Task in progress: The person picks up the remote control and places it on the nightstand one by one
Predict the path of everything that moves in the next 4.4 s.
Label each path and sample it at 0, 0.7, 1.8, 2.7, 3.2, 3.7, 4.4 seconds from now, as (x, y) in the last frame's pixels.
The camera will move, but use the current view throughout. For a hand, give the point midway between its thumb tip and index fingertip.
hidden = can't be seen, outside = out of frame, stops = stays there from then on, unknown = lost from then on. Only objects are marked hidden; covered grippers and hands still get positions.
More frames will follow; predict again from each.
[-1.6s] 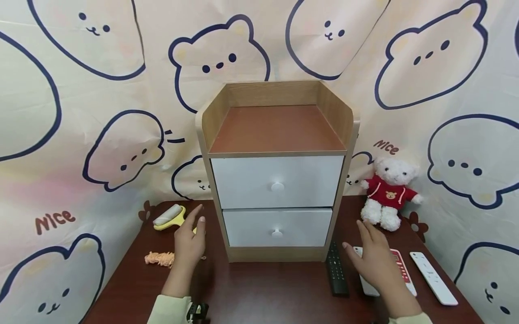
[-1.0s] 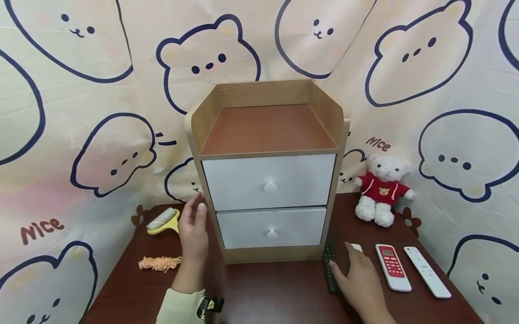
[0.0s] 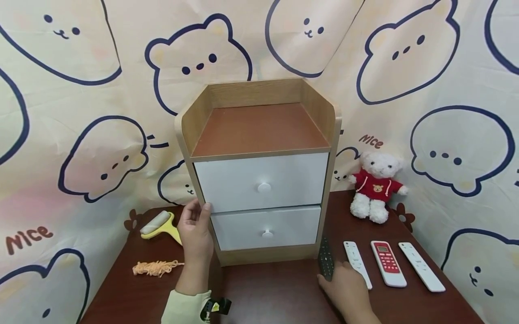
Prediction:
black remote control: (326, 262) (339, 252) (331, 163) (216, 127) (206, 124) (210, 128) (215, 134)
right hand: (321, 274) (335, 265) (327, 183) (212, 134) (199, 136) (203, 139) (259, 181)

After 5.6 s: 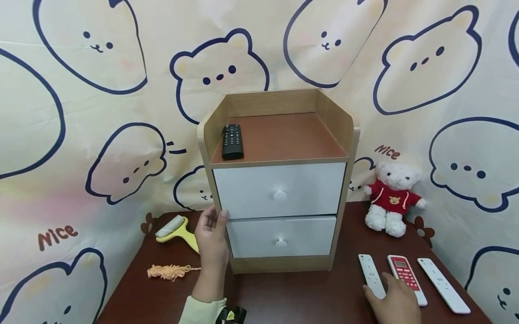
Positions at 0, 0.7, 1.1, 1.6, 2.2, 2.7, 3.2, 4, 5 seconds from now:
small white remote control: (372, 276) (369, 276) (372, 269) (367, 235) (289, 161) (258, 128) (255, 134) (256, 136) (258, 139)
right hand: (372, 285) (372, 295) (371, 285) (363, 248) (290, 178) (258, 145) (254, 146) (254, 146) (302, 216)

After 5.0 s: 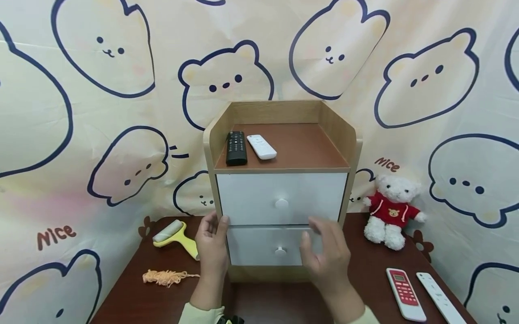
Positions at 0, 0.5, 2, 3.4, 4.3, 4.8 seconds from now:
red and white remote control: (405, 293) (405, 293) (406, 293) (385, 256) (294, 149) (287, 140)
right hand: (303, 225) (316, 279) (405, 306) (383, 266) (294, 159) (286, 148)

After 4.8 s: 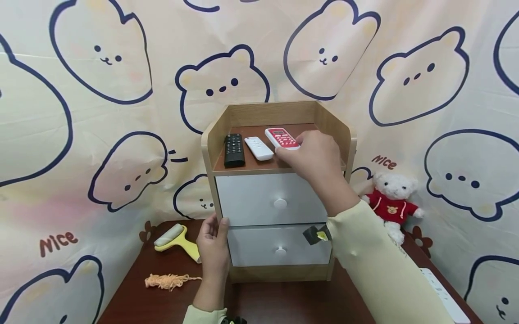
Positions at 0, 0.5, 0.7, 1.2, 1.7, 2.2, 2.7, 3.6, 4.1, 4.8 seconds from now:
long white remote control: (445, 295) (445, 295) (445, 295) (445, 295) (445, 295) (445, 295) (445, 295) hidden hidden (422, 268)
right hand: (283, 149) (280, 152) (280, 152) (281, 149) (297, 158) (322, 245) (355, 276) unknown

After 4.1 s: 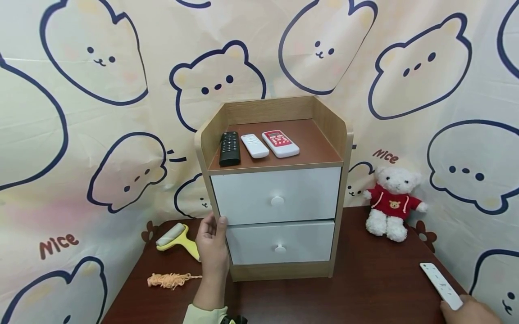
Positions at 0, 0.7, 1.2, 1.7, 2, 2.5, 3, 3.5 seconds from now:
long white remote control: hidden (424, 264) (400, 216) (339, 152) (316, 130) (308, 130) (308, 134) hidden

